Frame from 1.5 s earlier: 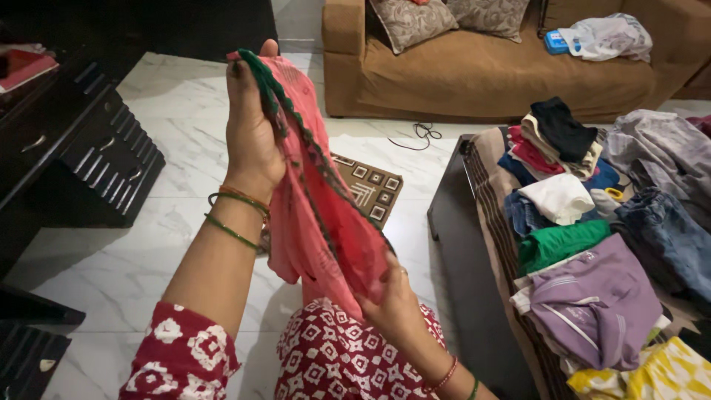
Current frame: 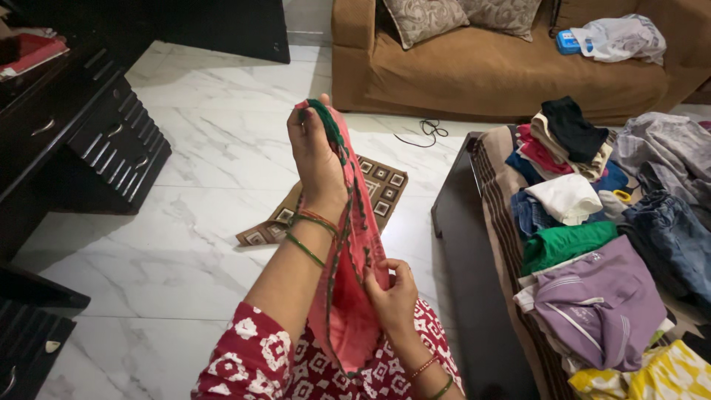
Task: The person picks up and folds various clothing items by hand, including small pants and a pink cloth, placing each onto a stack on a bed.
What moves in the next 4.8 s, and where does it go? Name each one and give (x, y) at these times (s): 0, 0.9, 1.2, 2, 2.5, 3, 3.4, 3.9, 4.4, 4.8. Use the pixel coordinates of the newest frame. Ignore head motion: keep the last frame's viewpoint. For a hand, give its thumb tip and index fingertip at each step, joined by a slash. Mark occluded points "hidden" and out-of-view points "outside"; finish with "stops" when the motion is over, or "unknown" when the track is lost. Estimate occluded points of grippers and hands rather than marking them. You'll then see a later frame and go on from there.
pink cloth with green trim: (353, 250) (373, 243) (371, 246) (376, 231) (395, 255) (384, 196) (376, 197) (368, 229) (369, 233) (369, 243)
left hand: (309, 114)/(313, 102) (333, 129)/(330, 117) (329, 124)/(327, 112) (311, 143)/(308, 136) (305, 213)/(306, 207) (248, 130)/(245, 124) (246, 136)/(244, 131) (237, 175)/(234, 168) (265, 179)/(262, 174) (253, 197)/(250, 192)
right hand: (371, 272)/(380, 267) (425, 290)/(420, 284) (423, 304)/(422, 297) (497, 257)/(496, 262) (521, 231)/(521, 226) (546, 158)/(545, 152) (530, 169)/(521, 162) (504, 204)/(502, 199) (526, 196)/(531, 191) (505, 206)/(505, 191)

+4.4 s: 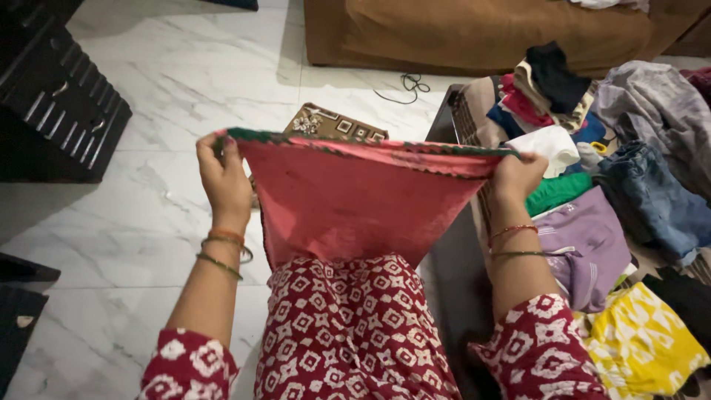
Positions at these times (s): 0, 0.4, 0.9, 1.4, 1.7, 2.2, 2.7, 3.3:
pink cloth with green trim: (350, 198) (351, 208) (343, 198) (360, 182) (374, 173) (366, 175) (376, 174) (390, 179)
left hand: (232, 142)/(229, 137) (221, 163)/(218, 157) (190, 146)/(190, 142) (209, 104)/(224, 103) (341, 103)/(338, 100) (386, 112)/(369, 106) (337, 106)/(358, 70) (322, 145)/(337, 124)
right hand: (512, 153)/(517, 149) (491, 165)/(492, 149) (471, 183)/(473, 149) (499, 120)/(488, 113) (425, 110)/(408, 113) (398, 141)/(412, 105) (449, 116)/(437, 97) (473, 146)/(461, 130)

